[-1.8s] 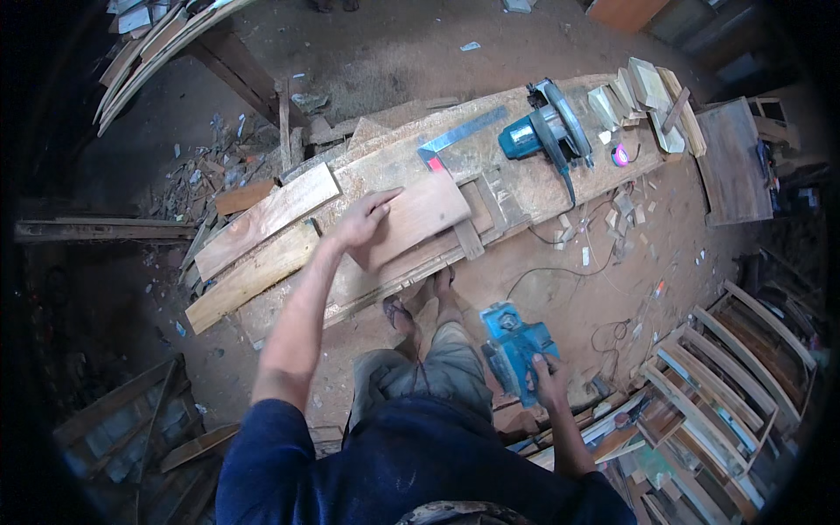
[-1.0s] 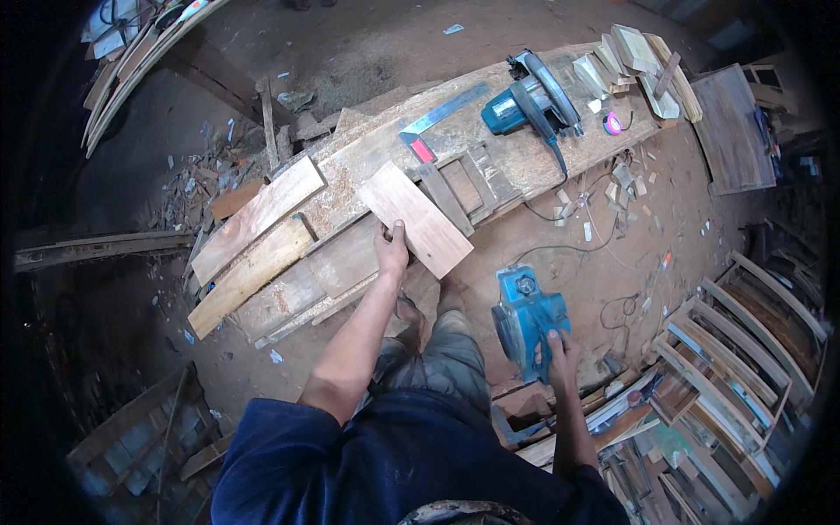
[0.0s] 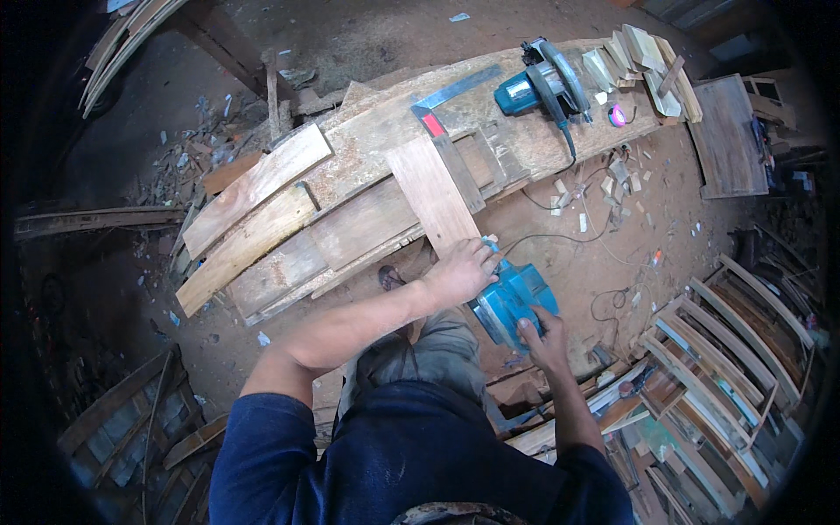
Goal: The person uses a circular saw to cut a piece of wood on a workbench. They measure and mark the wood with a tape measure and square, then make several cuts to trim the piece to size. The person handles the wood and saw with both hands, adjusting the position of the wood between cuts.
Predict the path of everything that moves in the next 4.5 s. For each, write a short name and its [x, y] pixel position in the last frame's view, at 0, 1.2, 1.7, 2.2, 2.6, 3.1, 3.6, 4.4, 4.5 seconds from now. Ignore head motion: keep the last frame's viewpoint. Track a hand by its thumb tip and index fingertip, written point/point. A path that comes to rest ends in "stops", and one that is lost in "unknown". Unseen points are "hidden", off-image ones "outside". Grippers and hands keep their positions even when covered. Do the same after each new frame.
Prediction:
short pinkish wooden board: [433, 197] [433, 197] [433, 197] [432, 191] [426, 185] [411, 166] [336, 115] stops
blue electric planer: [513, 302] [476, 296] [483, 291] [475, 283] [467, 262] [448, 233] [430, 201] [418, 179] [418, 176]
left hand: [495, 281]/[499, 255] [423, 300]/[409, 284] [433, 289]/[426, 273] [411, 158]/[404, 143] [410, 159]/[403, 145] [405, 151]/[407, 145] [375, 225]/[380, 230] [424, 260]/[429, 261] [418, 254]/[421, 251]
right hand: [519, 323]/[523, 311] [441, 358]/[465, 337] [465, 335]/[480, 316] [491, 304]/[488, 303] [482, 282]/[479, 285] [465, 249]/[461, 256] [445, 211]/[443, 226] [431, 168]/[429, 188] [431, 166]/[428, 185]

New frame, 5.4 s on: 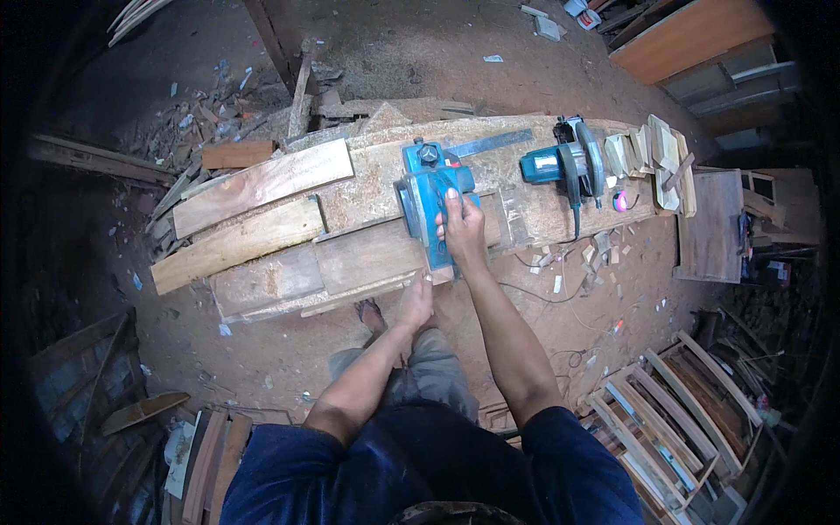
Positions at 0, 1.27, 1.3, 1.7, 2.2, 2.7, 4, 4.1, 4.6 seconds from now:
short pinkish wooden board: [440, 273] [461, 216] [460, 216] [440, 207] [464, 236] [445, 239] [468, 231] [477, 234] [541, 226]
blue electric planer: [436, 199] [469, 291] [467, 287] [461, 238] [440, 170] [454, 207] [603, 248] [604, 240] [612, 206]
left hand: [429, 276]/[429, 273] [415, 238]/[407, 218] [414, 238]/[407, 218] [414, 238]/[407, 217] [412, 240]/[405, 218] [411, 234]/[406, 216] [371, 238]/[383, 248] [376, 246]/[390, 252] [420, 257]/[424, 267]
right hand: [451, 192]/[440, 210] [487, 315]/[478, 313] [485, 311]/[475, 310] [479, 248]/[468, 257] [450, 149]/[441, 167] [466, 197]/[457, 214] [610, 241]/[606, 249] [609, 232]/[606, 239] [622, 196]/[617, 202]

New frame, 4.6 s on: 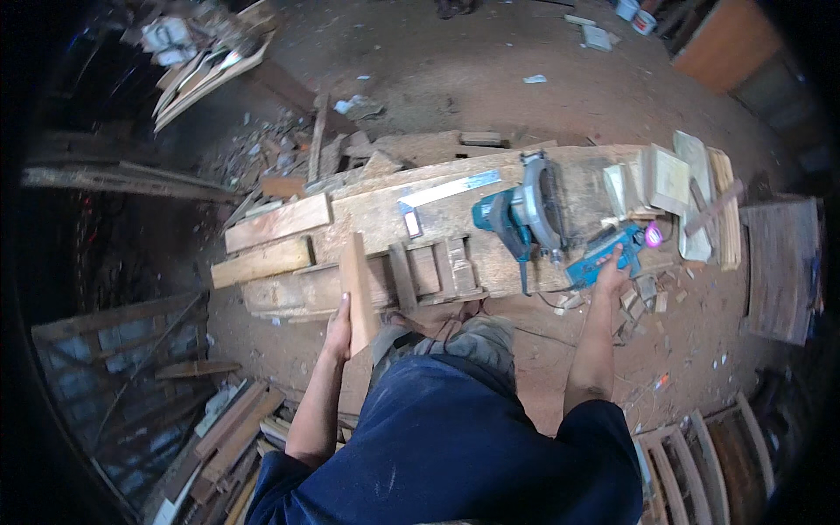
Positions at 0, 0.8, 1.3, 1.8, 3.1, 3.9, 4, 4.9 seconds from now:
short pinkish wooden board: [357, 294] [415, 287] [487, 292] [436, 269] [416, 267] [409, 269] [410, 269] [421, 269]
wooden cutting jig with crossbar: [402, 276] [402, 276] [408, 278] [374, 281] stops
left hand: [343, 296]/[363, 303] [391, 282]/[398, 273] [425, 272]/[419, 271] [370, 272]/[372, 280] [373, 272]/[378, 270] stops
right hand: [618, 244]/[618, 250] [435, 280]/[437, 270] [510, 297]/[510, 286] [451, 275]/[455, 268] [429, 283]/[436, 238] [415, 290]/[402, 244] [413, 291]/[402, 244] [452, 259]/[460, 246]

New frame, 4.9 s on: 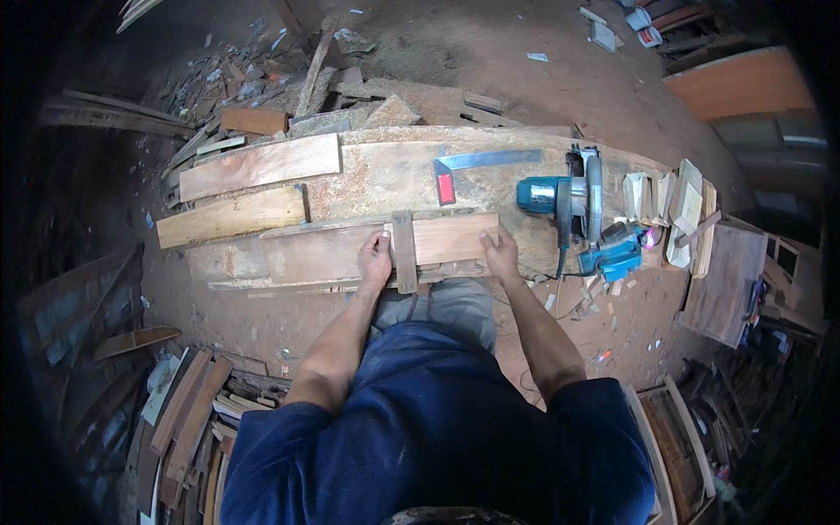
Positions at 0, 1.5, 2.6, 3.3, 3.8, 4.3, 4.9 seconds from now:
teal circular saw: [566, 198] [566, 198] [529, 295] [459, 308] [456, 308] [563, 239] [569, 225]
left hand: [384, 233]/[388, 233] [389, 233]/[376, 216] [387, 233]/[385, 231] [384, 233]/[383, 231] [381, 232]/[381, 233] [387, 239]/[385, 239] [420, 235]/[377, 232]
right hand: [481, 233]/[488, 218] [494, 228]/[531, 205] [543, 320]/[548, 314] [477, 335]/[481, 327] [472, 336]/[476, 327] [553, 260]/[566, 246] [451, 265]/[453, 215]

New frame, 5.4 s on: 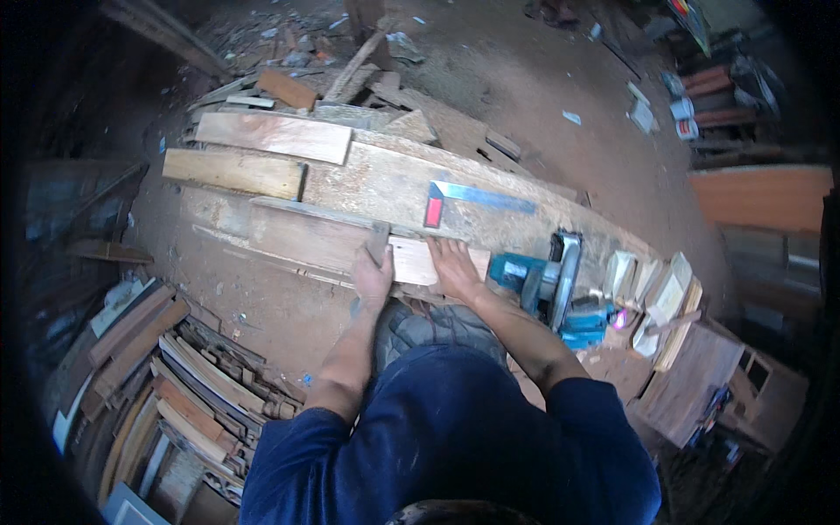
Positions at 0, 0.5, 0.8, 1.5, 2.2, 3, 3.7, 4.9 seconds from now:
short pinkish wooden board: [427, 262] [418, 294] [383, 274] [387, 265] [392, 285] [337, 254] [299, 253] [259, 225]
pink tape measure: [622, 319] [622, 319] [622, 319] [632, 343] [357, 237] [435, 300] [393, 191] [382, 203]
left hand: [389, 253]/[365, 247] [374, 269]/[379, 252] [334, 256]/[337, 243] [330, 239]/[334, 234] [340, 219]/[355, 218] [272, 212]/[298, 218] [250, 233]/[262, 235] [213, 206]/[219, 206]
right hand: [427, 285]/[434, 235] [429, 325]/[444, 266] [613, 324]/[612, 323] [640, 344]/[637, 330] [336, 240]/[370, 222] [420, 308]/[425, 284] [383, 199]/[396, 178] [408, 260]/[420, 248]

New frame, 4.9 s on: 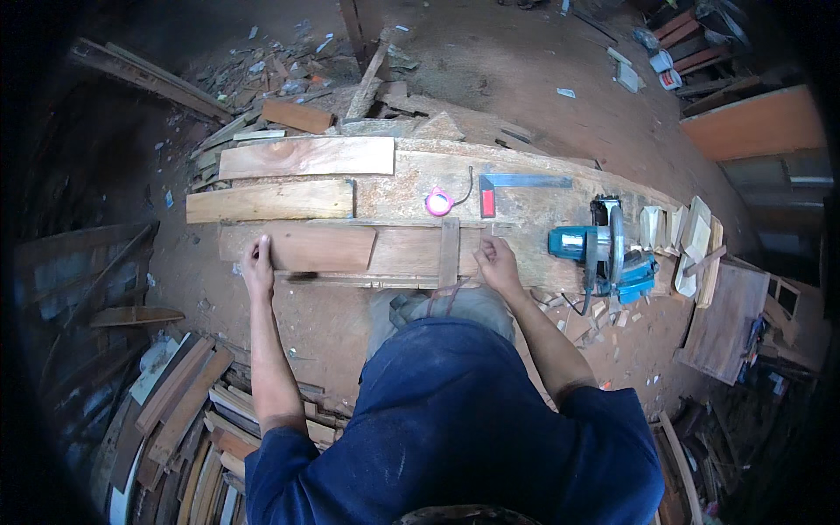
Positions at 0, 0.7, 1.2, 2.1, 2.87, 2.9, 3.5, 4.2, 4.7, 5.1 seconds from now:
short pinkish wooden board: [319, 248] [359, 244] [512, 245] [485, 251] [464, 248] stops
left hand: [266, 238]/[269, 238] [312, 220]/[313, 222] [437, 200]/[431, 186] [427, 239]/[425, 244] [422, 241]/[410, 234] [419, 240]/[410, 235] [424, 245]/[419, 237] [424, 241]/[418, 232] [425, 242]/[420, 235] [426, 243]/[422, 240]
right hand: [475, 251]/[482, 239] [479, 259]/[491, 243] [527, 257]/[528, 246] [493, 265]/[488, 261] [505, 250]/[507, 250] [507, 250]/[508, 250] [516, 255]/[515, 256] [515, 253]/[514, 254] [474, 269]/[488, 228] [473, 276]/[471, 224]

